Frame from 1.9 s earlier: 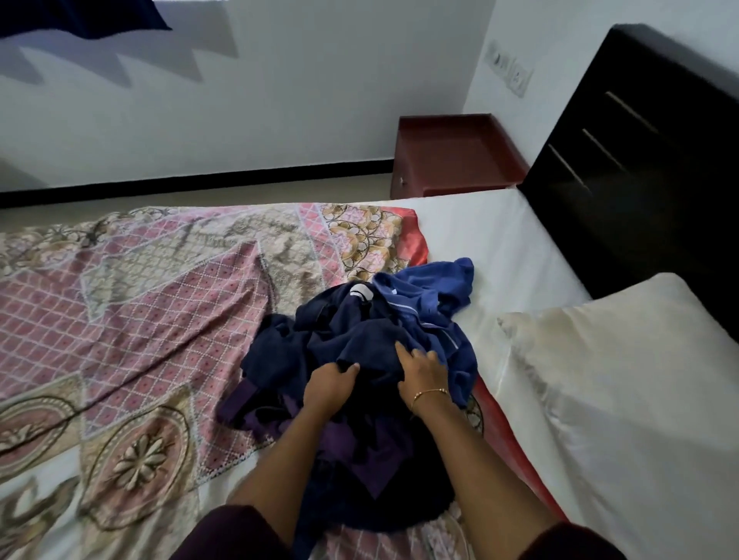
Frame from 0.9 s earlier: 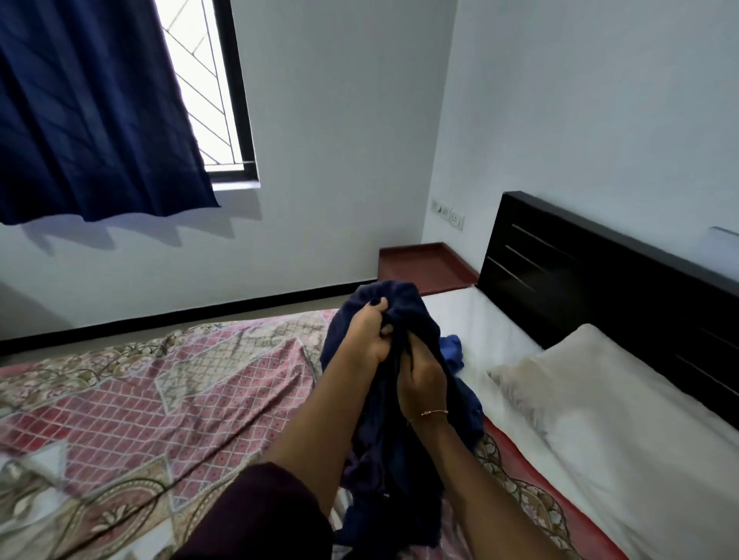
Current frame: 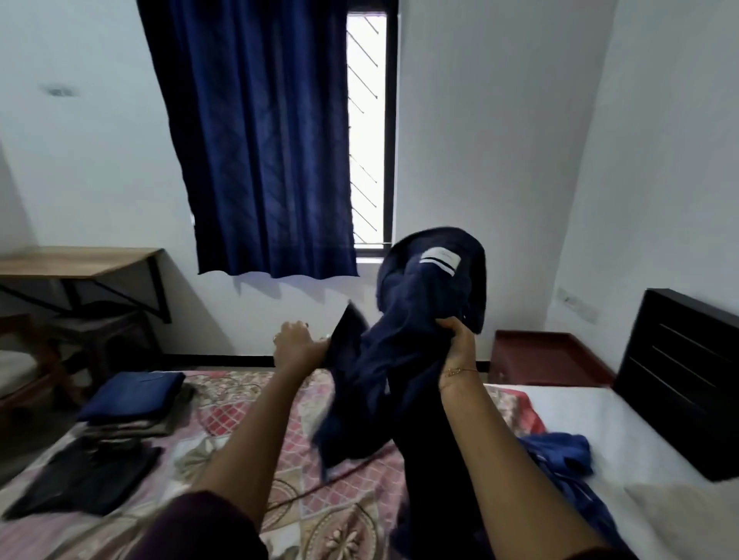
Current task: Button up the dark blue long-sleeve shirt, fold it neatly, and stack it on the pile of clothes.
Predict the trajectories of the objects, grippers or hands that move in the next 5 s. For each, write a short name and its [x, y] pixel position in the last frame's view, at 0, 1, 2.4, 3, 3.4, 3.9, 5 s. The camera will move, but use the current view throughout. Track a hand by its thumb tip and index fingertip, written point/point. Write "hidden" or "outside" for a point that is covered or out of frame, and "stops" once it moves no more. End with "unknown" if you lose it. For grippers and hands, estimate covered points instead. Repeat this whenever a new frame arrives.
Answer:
dark blue long-sleeve shirt: [416, 369] [340, 413] [239, 457] [210, 461] [177, 395] [88, 473] outside
left hand: [332, 326]/[319, 332] [327, 272]/[351, 261] [175, 311]/[189, 306] [149, 279]/[194, 308] [85, 195]/[132, 199] outside/[19, 209] [10, 372]/[36, 368]
right hand: [428, 323]/[415, 320] [358, 344]/[351, 304] [287, 366]/[305, 353] [258, 278]/[274, 260] [256, 212]/[247, 148] [163, 242]/[153, 161] [203, 417]/[195, 406]

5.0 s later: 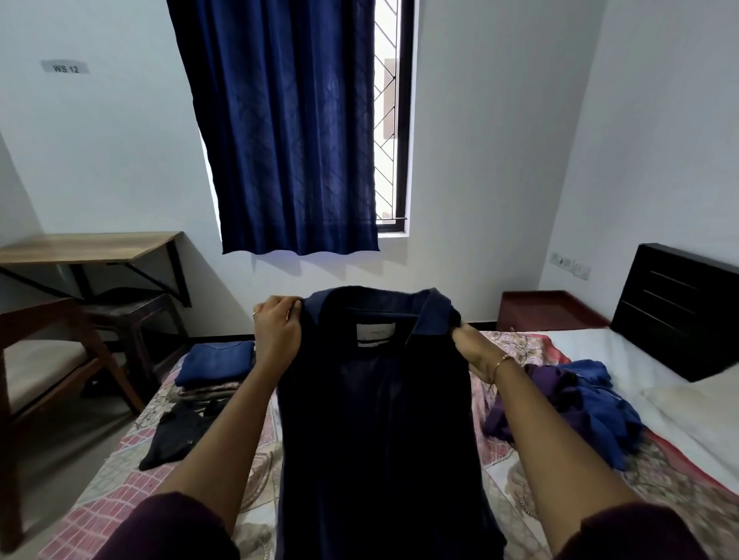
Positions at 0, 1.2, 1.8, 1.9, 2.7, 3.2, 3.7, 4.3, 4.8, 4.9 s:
dark blue long-sleeve shirt: [379, 439] [397, 459] [408, 437] [411, 432] [440, 380] [391, 420] [392, 402] [396, 427] stops
left hand: [291, 302]/[295, 302] [329, 360]/[329, 347] [315, 299]/[316, 314] [319, 289]/[328, 308] [375, 179]/[390, 202] [327, 332]/[327, 343] [350, 336]/[349, 345] [360, 374]/[354, 378] stops
right hand: [435, 326]/[424, 320] [488, 302]/[476, 300] [488, 288]/[487, 287] [496, 277]/[495, 280] [501, 157]/[498, 160] [460, 314]/[458, 319] [433, 341]/[431, 343] [430, 380]/[429, 384] stops

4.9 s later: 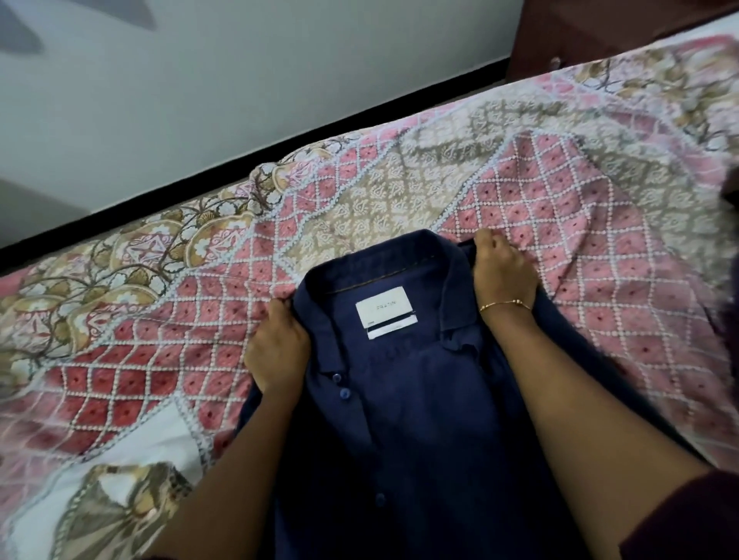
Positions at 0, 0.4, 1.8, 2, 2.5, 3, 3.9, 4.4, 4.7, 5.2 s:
dark blue long-sleeve shirt: [421, 433] [424, 455] [424, 493] [431, 488] [425, 497] [426, 496] [420, 509] [422, 512] stops
left hand: [282, 306]/[275, 314] [274, 302]/[276, 311] [394, 341]/[390, 343] [394, 345]/[390, 329] [388, 337]/[394, 333] [389, 345]/[397, 343] [386, 343]/[364, 343] [403, 365]/[370, 364] [398, 362]/[369, 352] [367, 336]/[331, 341]
right hand: [492, 250]/[485, 256] [509, 271]/[500, 256] [430, 335]/[411, 338] [406, 350]/[405, 338] [415, 347]/[419, 328] [407, 347]/[412, 328] [400, 350]/[391, 343] [416, 353]/[413, 363] [417, 347]/[413, 359] [429, 340]/[416, 357]

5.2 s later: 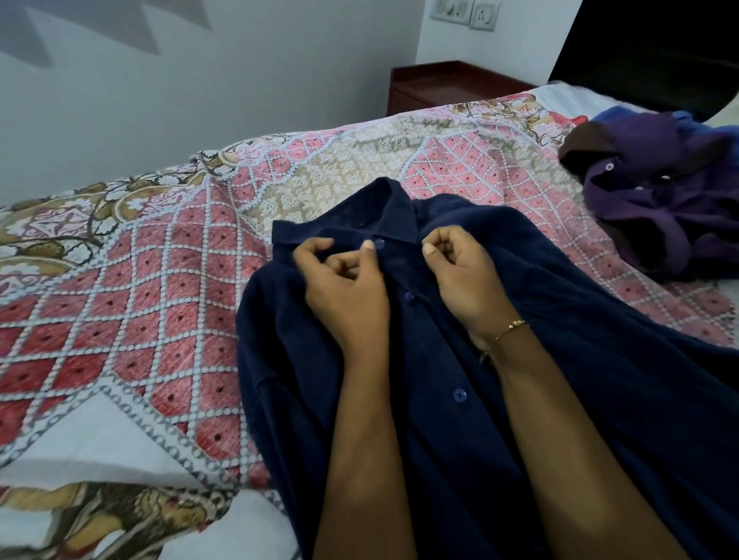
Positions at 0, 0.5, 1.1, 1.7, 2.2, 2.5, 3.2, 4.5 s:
dark blue long-sleeve shirt: [464, 395] [485, 425] [478, 434] [475, 440] [476, 439] [478, 443] [480, 446] [581, 515]
left hand: [370, 243]/[342, 241] [405, 299]/[398, 280] [422, 306]/[406, 290] [422, 295]/[423, 305] [413, 295]/[417, 303] [417, 300]/[421, 300] [414, 294]/[415, 304] [468, 372]/[473, 377]
right hand: [422, 246]/[421, 248] [431, 319]/[432, 307] [435, 295]/[426, 293] [433, 292]/[426, 288] [425, 298]/[417, 293] [432, 294]/[420, 291] [433, 295]/[429, 300] [502, 362]/[503, 329]

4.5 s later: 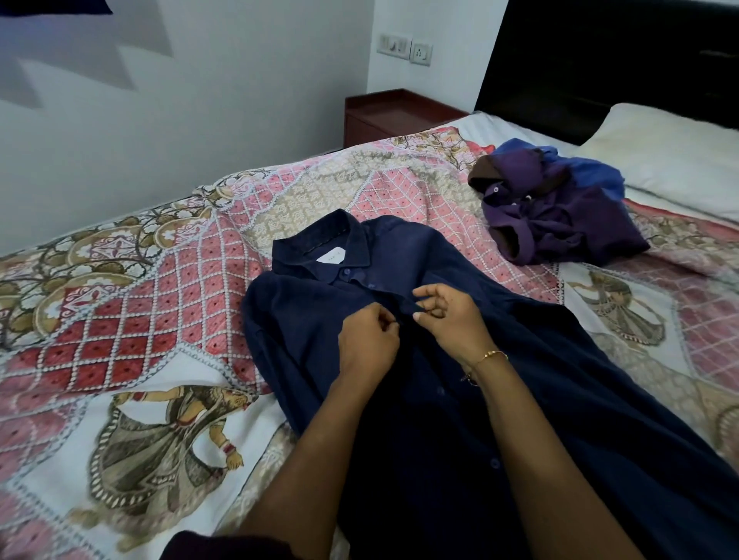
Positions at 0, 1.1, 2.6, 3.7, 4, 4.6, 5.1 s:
dark blue long-sleeve shirt: [450, 387] [439, 390] [444, 393] [478, 428] stops
left hand: [392, 321]/[395, 324] [404, 336]/[400, 332] [401, 323]/[388, 315] [424, 385]/[423, 386] [445, 378]/[445, 379] [463, 384]/[453, 381] [448, 384]/[450, 383]
right hand: [412, 316]/[411, 296] [404, 323]/[418, 313] [412, 320]/[420, 308] [462, 362]/[457, 352] [457, 370]/[462, 356] [456, 371]/[469, 354] [454, 381]/[461, 368]

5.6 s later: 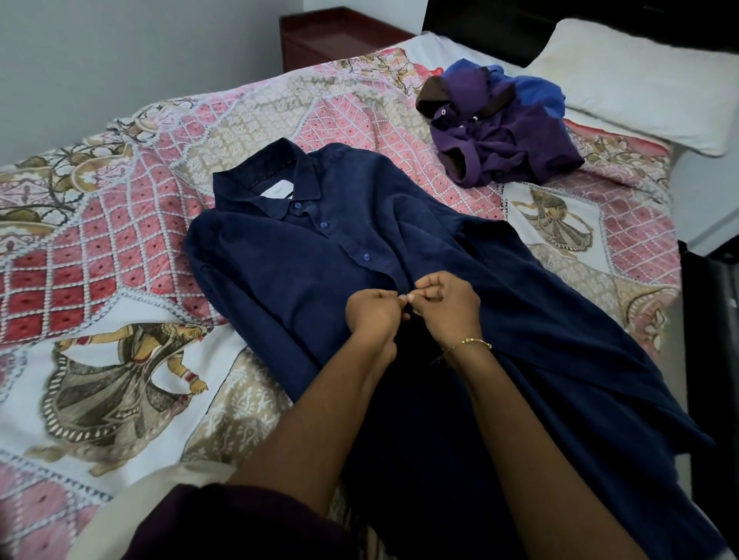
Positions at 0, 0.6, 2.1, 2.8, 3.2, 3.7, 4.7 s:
dark blue long-sleeve shirt: [425, 335] [429, 327] [447, 333] [443, 331] [441, 331] [443, 328] [452, 347]
left hand: [402, 300]/[405, 295] [393, 284]/[394, 286] [475, 349]/[467, 345] [464, 346]/[463, 340] [461, 349]/[456, 343] [459, 342]/[443, 326] [509, 429]/[493, 404]
right hand: [408, 296]/[415, 286] [423, 285]/[429, 272] [468, 339]/[479, 328] [471, 336]/[476, 325] [462, 346]/[464, 326] [471, 337]/[479, 316] [528, 379]/[522, 373]

